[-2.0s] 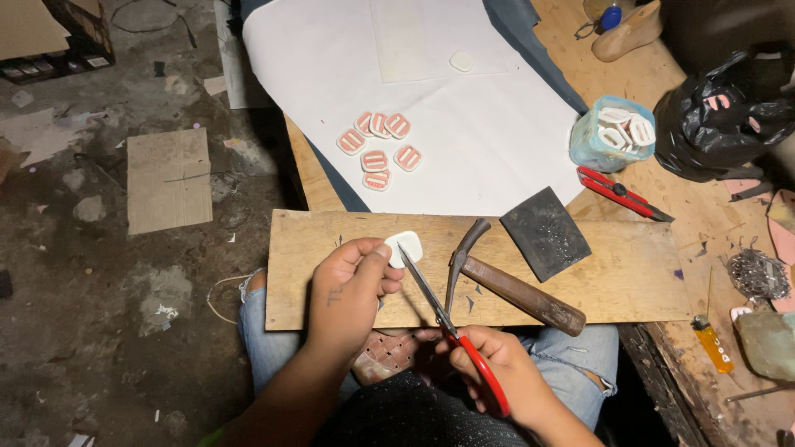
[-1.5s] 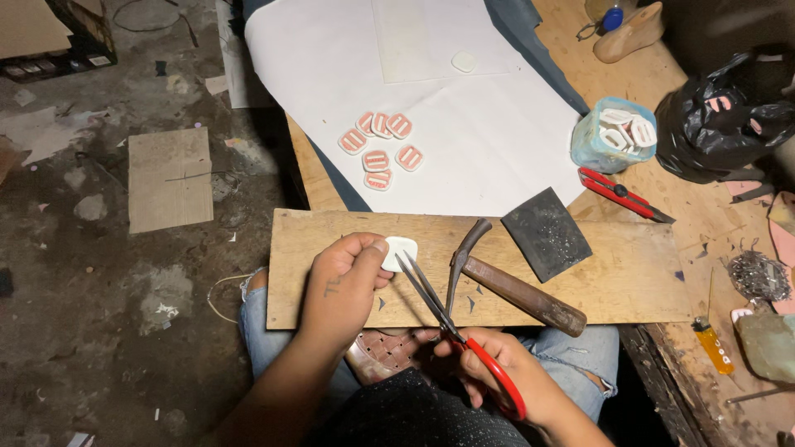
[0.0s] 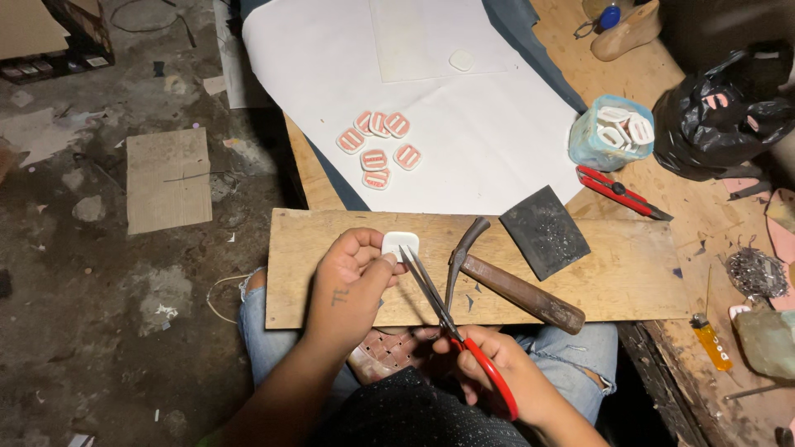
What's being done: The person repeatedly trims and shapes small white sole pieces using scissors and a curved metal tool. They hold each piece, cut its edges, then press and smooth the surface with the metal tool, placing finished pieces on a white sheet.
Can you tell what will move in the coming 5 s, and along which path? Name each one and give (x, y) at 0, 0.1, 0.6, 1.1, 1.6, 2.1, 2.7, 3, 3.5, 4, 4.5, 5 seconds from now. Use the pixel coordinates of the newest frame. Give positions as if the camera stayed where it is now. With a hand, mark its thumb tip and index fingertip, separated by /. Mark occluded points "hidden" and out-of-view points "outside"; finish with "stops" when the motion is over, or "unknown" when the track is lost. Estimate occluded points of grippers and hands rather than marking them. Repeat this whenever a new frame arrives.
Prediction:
red-handled scissors: (456, 335) (456, 336) (456, 335) (456, 331) (550, 220) (556, 221) stops
wooden-handled cobbler's hammer: (502, 283) (502, 283) (502, 283) (502, 283) (502, 283) (496, 280) (521, 305) (512, 313) (507, 346) (493, 353) (495, 348) (514, 324)
small white and pink buckle piece: (400, 250) (402, 249) (400, 255) (399, 257) (411, 258) (446, 274) (442, 286) (467, 297) (437, 279) (440, 293) (442, 310) (456, 298)
left hand: (390, 258)/(391, 245) (389, 259)/(393, 245) (379, 245)/(395, 258) (385, 244)/(398, 259) (390, 264)/(392, 245) (451, 298)/(448, 265) (433, 296)/(441, 287) (439, 307)/(444, 273) (423, 286)/(423, 273) (428, 306)/(432, 297) (428, 314)/(431, 303) (457, 324)/(451, 312)
right hand: (460, 353)/(437, 350) (462, 351)/(439, 349) (457, 356)/(447, 352) (453, 358)/(456, 357) (555, 242)/(576, 219) (486, 296)/(497, 265) (493, 301)/(497, 292) (485, 298)/(487, 291) (473, 342)/(481, 313) (462, 351)/(464, 323) (446, 351)/(465, 333) (476, 312)/(480, 299)

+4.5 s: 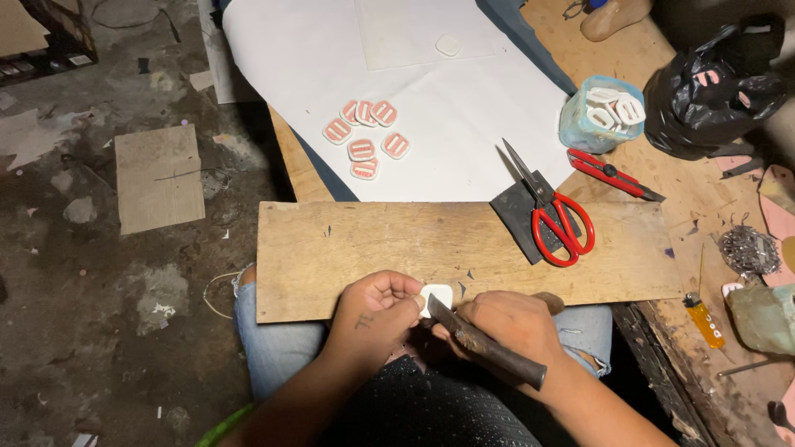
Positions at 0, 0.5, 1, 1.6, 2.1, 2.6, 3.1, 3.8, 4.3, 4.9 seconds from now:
wooden-handled cobbler's hammer: (488, 334) (506, 310) (495, 332) (488, 339) (490, 330) (506, 266) (475, 272) (472, 268) (469, 268) (481, 240)
small white and pink buckle piece: (436, 299) (449, 287) (430, 277) (437, 287) (440, 290) (412, 255) stops
left hand: (422, 304)/(425, 292) (450, 312)/(445, 301) (417, 282)/(420, 273) (420, 290)/(423, 291) (421, 293)/(426, 294) (403, 275)/(404, 267) (404, 271)/(408, 265) (408, 272)/(403, 246) (408, 272)/(401, 246) (415, 271)/(402, 246)
right hand: (440, 339)/(458, 321) (468, 300)/(473, 287) (448, 323)/(467, 304) (435, 333)/(455, 320) (442, 330)/(463, 315) (478, 277)/(481, 253) (443, 280)/(437, 245) (439, 279)/(436, 245) (434, 268)/(438, 241) (455, 253)/(457, 244)

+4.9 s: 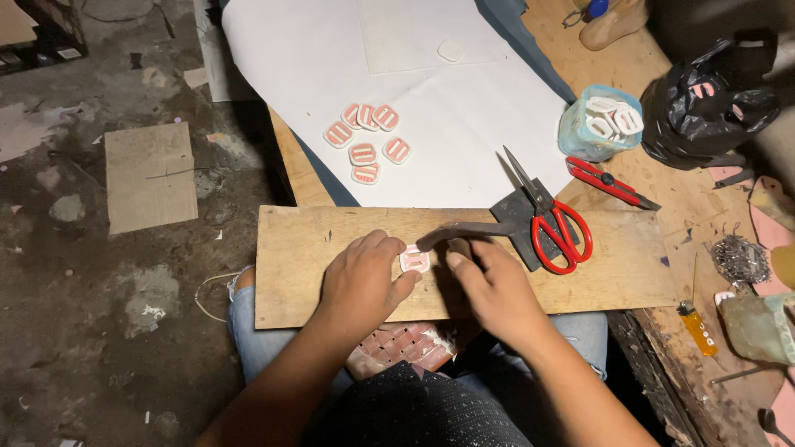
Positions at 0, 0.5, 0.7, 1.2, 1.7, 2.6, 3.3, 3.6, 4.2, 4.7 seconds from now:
wooden-handled cobbler's hammer: (479, 246) (504, 309) (482, 322) (480, 326) (478, 332) (484, 323) (461, 281) (457, 272) (484, 256) (506, 295)
small white and pink buckle piece: (414, 258) (407, 252) (411, 258) (422, 272) (419, 270) (414, 269) (408, 269) (405, 270) (410, 270) (410, 283)
left hand: (414, 276)/(401, 251) (396, 261)/(402, 248) (400, 268)/(405, 252) (408, 278)/(419, 264) (404, 278)/(411, 265) (397, 275)/(406, 266) (398, 299)/(405, 281) (397, 297)/(405, 280) (417, 298)/(406, 281) (397, 275)/(407, 268)
right hand: (455, 259)/(456, 249) (477, 310)/(481, 267) (455, 323)/(461, 275) (449, 327)/(449, 284) (451, 334)/(456, 289) (445, 322)/(462, 300) (430, 289)/(428, 267) (425, 280)/(422, 263) (463, 269)/(457, 268) (481, 314)/(479, 285)

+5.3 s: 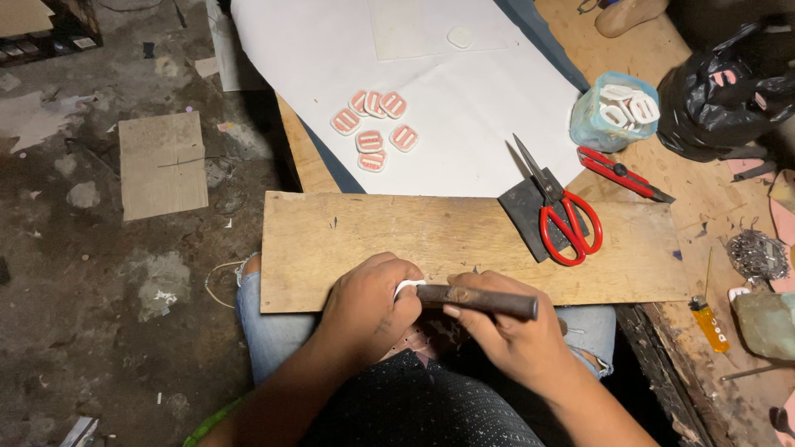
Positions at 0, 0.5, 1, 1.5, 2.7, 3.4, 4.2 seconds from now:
wooden-handled cobbler's hammer: (484, 303) (479, 318) (472, 315) (475, 320) (458, 283) (458, 263) (462, 274)
small white and pink buckle piece: (409, 288) (407, 278) (415, 280) (415, 257) stops
left hand: (407, 295)/(415, 286) (396, 281)/(401, 261) (403, 288)/(411, 276) (397, 266)/(403, 260) (404, 276)/(406, 269) (408, 276)/(403, 265) (406, 279)/(380, 244)
right hand: (452, 314)/(457, 289) (455, 327)/(453, 291) (446, 317)/(448, 292) (447, 317)/(454, 295) (450, 300)/(432, 266) (439, 278)/(436, 250) (435, 288)/(433, 256)

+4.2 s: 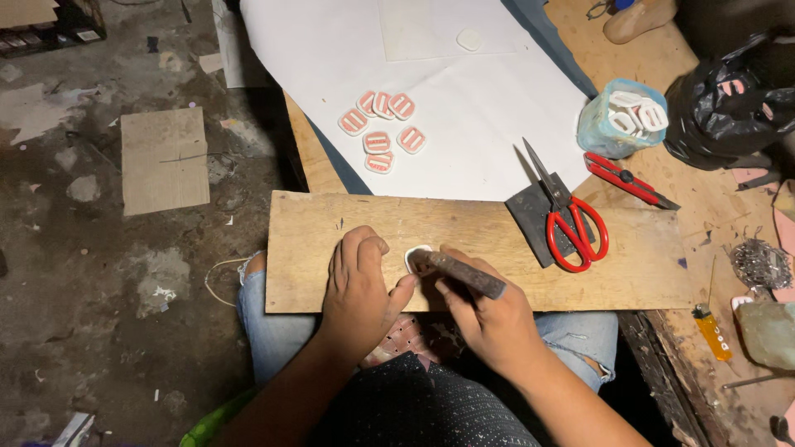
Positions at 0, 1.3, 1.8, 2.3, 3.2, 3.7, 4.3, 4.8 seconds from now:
wooden-handled cobbler's hammer: (468, 278) (516, 269) stops
small white and pink buckle piece: (419, 260) (606, 153) (637, 90) (637, 90) (611, 109) hidden hidden hidden
small white and pink buckle piece: (411, 139) (411, 139) (411, 139) (411, 139) (411, 139) (411, 139) (408, 154) (403, 242)
black square pad: (542, 221) (542, 221) (542, 221) (542, 221) (542, 221) (542, 221) (542, 221) (527, 211)
left hand: (410, 282)/(385, 246) (411, 227)/(403, 211) (415, 233)/(404, 216) (413, 233)/(404, 218) (412, 233)/(403, 222) (416, 231)/(407, 219) (407, 220)/(400, 204) (397, 241)/(393, 211)
right hand: (440, 291)/(438, 259) (612, 156)/(616, 146) (675, 127)/(666, 116) outside (624, 99)/(629, 95) (414, 158)/(427, 140) (401, 159)/(410, 139) (518, 219)/(519, 197)

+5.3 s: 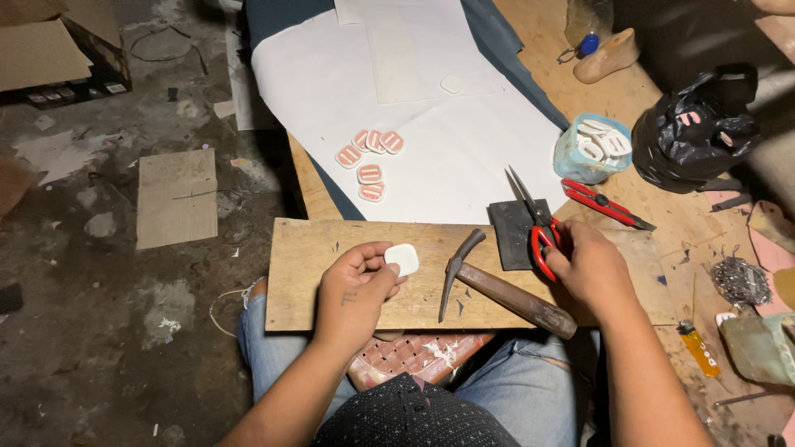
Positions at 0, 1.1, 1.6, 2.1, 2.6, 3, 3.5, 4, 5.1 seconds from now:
red-handled scissors: (539, 223) (450, 327) (450, 326) (544, 236) stops
small white and pink buckle piece: (401, 260) (383, 241) (377, 245) (393, 257) (389, 254) (395, 263) (395, 269) (393, 269) (383, 256)
red utility knife: (604, 205) (604, 205) (604, 205) (604, 205) (596, 200) (640, 195) (455, 273) (431, 277) (585, 204)
left hand: (394, 270)/(392, 247) (374, 259)/(366, 237) (372, 250)/(374, 235) (392, 277)/(383, 244) (384, 262)/(382, 233) (393, 281)/(393, 268) (395, 290)/(389, 269) (395, 286)/(389, 271) (376, 267)/(372, 241)
right hand: (551, 250)/(563, 230) (468, 358)/(439, 347) (456, 363)/(447, 342) (545, 264)/(575, 250) (604, 216)/(607, 192) (606, 214)/(624, 211) (441, 286)/(453, 263) (425, 294)/(431, 275) (584, 219)/(598, 207)

